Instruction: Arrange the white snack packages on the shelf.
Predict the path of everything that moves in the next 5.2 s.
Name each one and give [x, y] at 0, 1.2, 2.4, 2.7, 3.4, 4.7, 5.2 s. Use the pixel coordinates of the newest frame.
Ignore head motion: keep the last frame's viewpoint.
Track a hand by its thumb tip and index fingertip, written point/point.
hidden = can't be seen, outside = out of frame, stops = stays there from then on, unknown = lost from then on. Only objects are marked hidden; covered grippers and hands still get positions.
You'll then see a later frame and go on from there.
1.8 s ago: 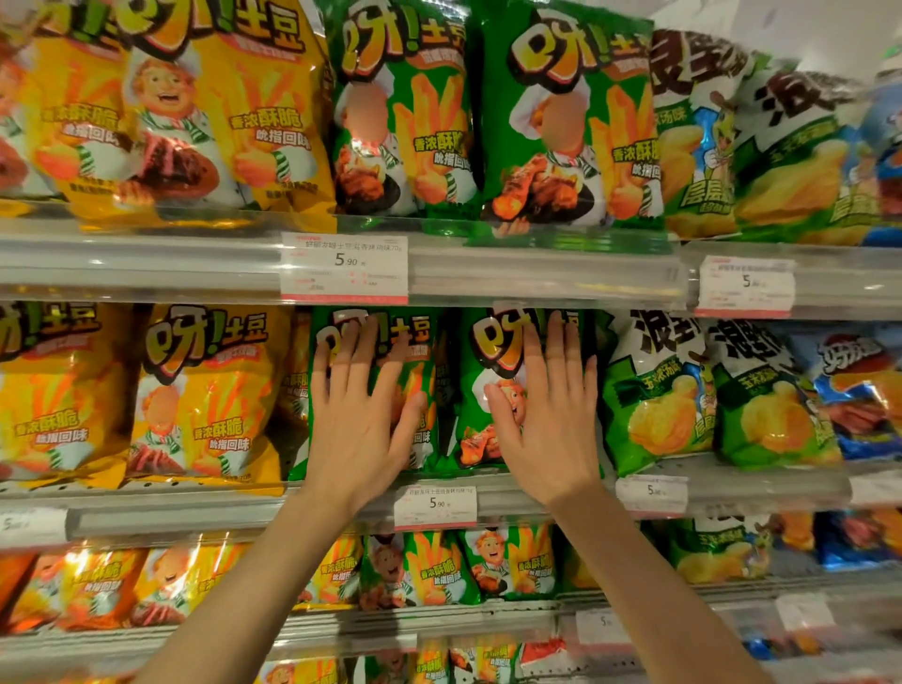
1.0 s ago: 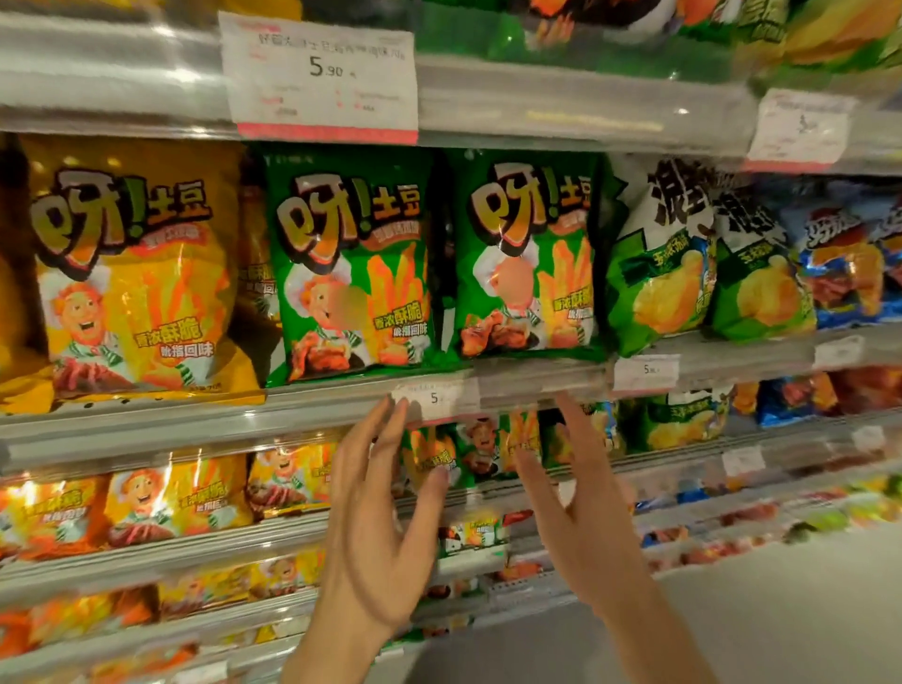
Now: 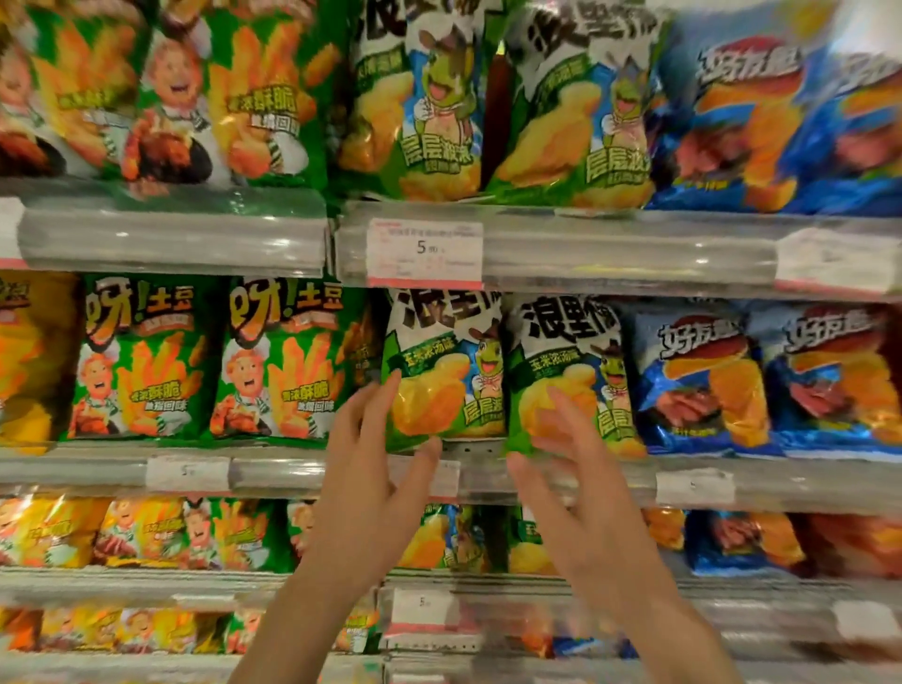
left hand: [437, 438]/[401, 366] [444, 327]/[410, 278] [436, 326]/[410, 283] [438, 335]/[423, 285] [591, 356]/[560, 300] [569, 350]/[548, 299] [474, 353]/[455, 308]
right hand: [511, 458]/[548, 378] [461, 394]/[482, 288] [457, 396]/[487, 290] [490, 373]/[515, 302] [589, 397]/[602, 323] [576, 406]/[609, 314] [539, 357]/[570, 309]

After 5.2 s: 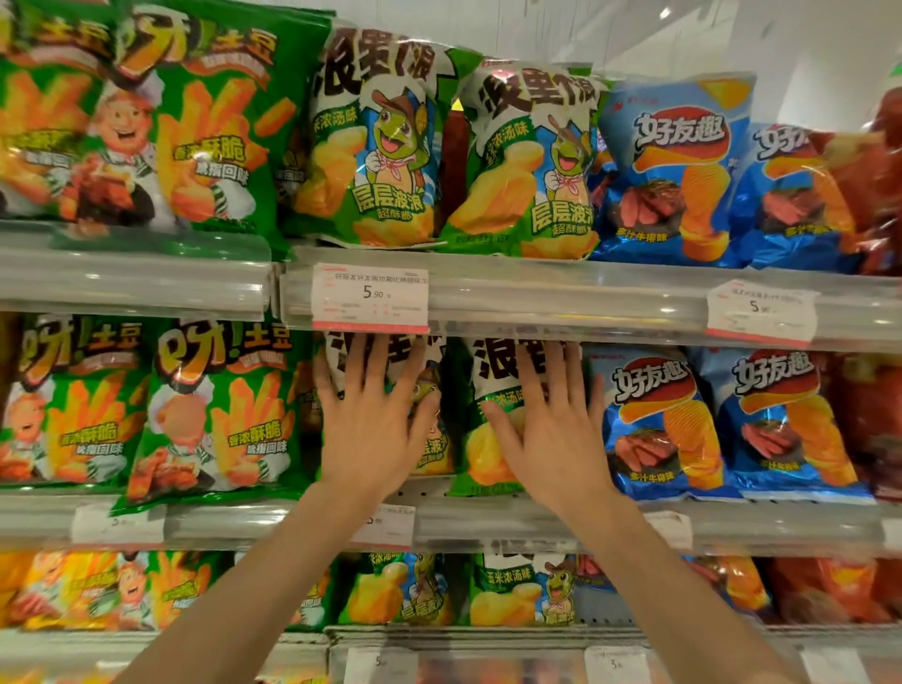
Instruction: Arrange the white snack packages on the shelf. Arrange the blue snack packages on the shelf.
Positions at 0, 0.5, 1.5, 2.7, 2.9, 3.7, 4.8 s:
left hand: [429, 394]/[412, 348] [423, 402]/[419, 348] [443, 435]/[428, 368] [663, 588]/[614, 515] [730, 550]/[676, 475] [656, 396]/[618, 354] [652, 381]/[607, 341]
right hand: [493, 398]/[525, 351] [483, 406]/[522, 354] [499, 432]/[545, 379] [795, 610]/[757, 537] [886, 562]/[835, 494] [689, 427]/[685, 364] [675, 451]/[680, 350]

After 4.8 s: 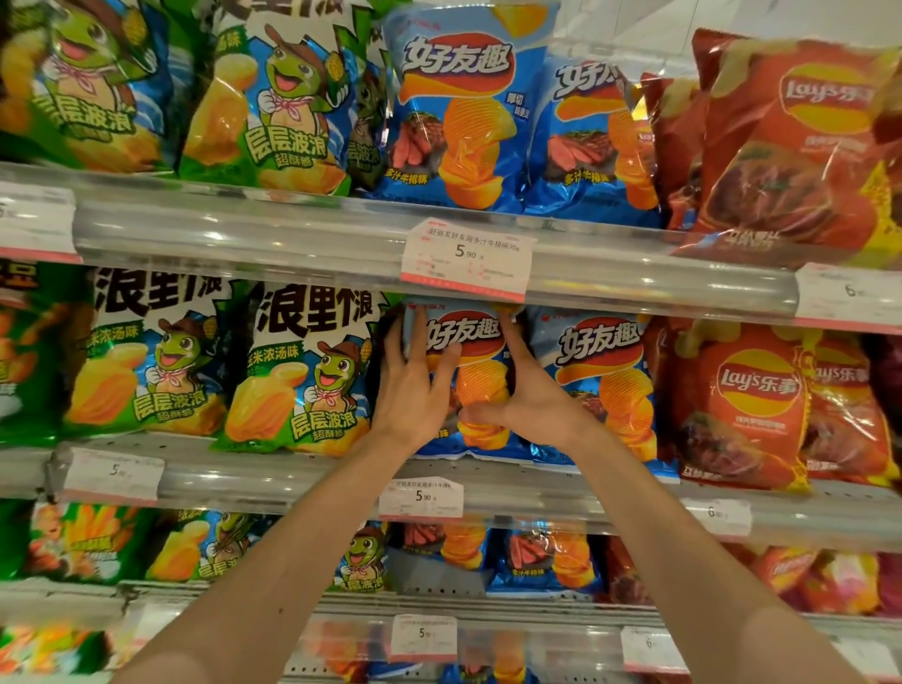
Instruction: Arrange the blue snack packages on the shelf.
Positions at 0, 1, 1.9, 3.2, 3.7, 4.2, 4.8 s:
left hand: [453, 345]/[419, 301] [561, 392]/[557, 337] [602, 360]/[569, 317] [593, 359]/[562, 314] [564, 380]/[573, 339] [500, 375]/[494, 331] [504, 382]/[498, 334]
right hand: [467, 420]/[497, 315] [592, 401]/[640, 343] [598, 409]/[623, 326] [604, 409]/[637, 324] [617, 388]/[631, 333] [559, 384]/[579, 339] [566, 386]/[585, 337]

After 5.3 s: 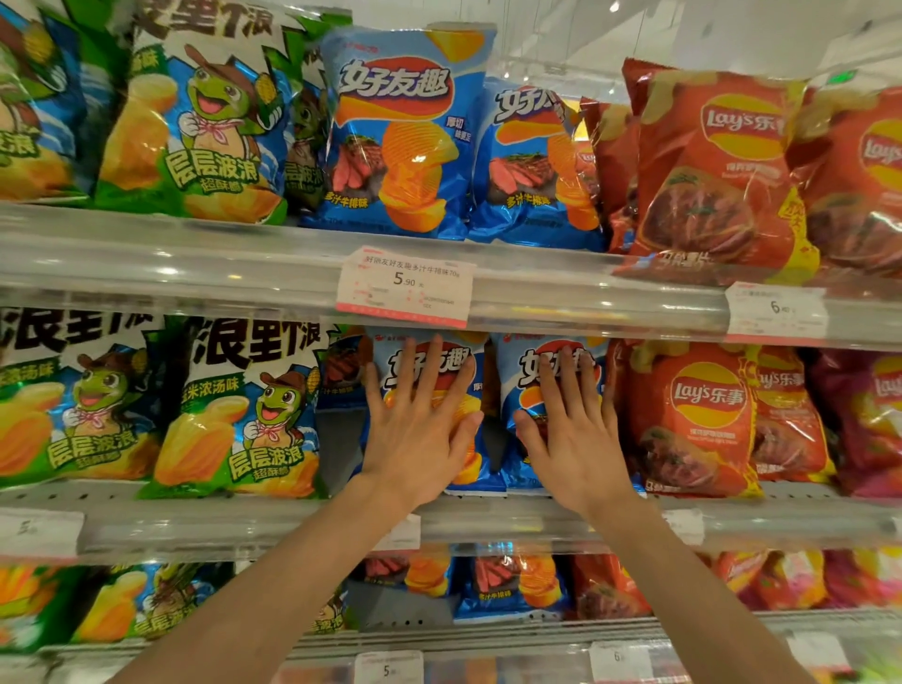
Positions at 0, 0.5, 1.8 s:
blue steak chip bag: [428, 410] [423, 410] [405, 412]
blue steak chip bag: [557, 413] [553, 412] [536, 413]
left hand: [474, 410]/[466, 357] [469, 410]/[460, 356] [450, 404]/[430, 352]
right hand: [523, 410]/[548, 357] [517, 409]/[544, 357] [502, 405]/[535, 354]

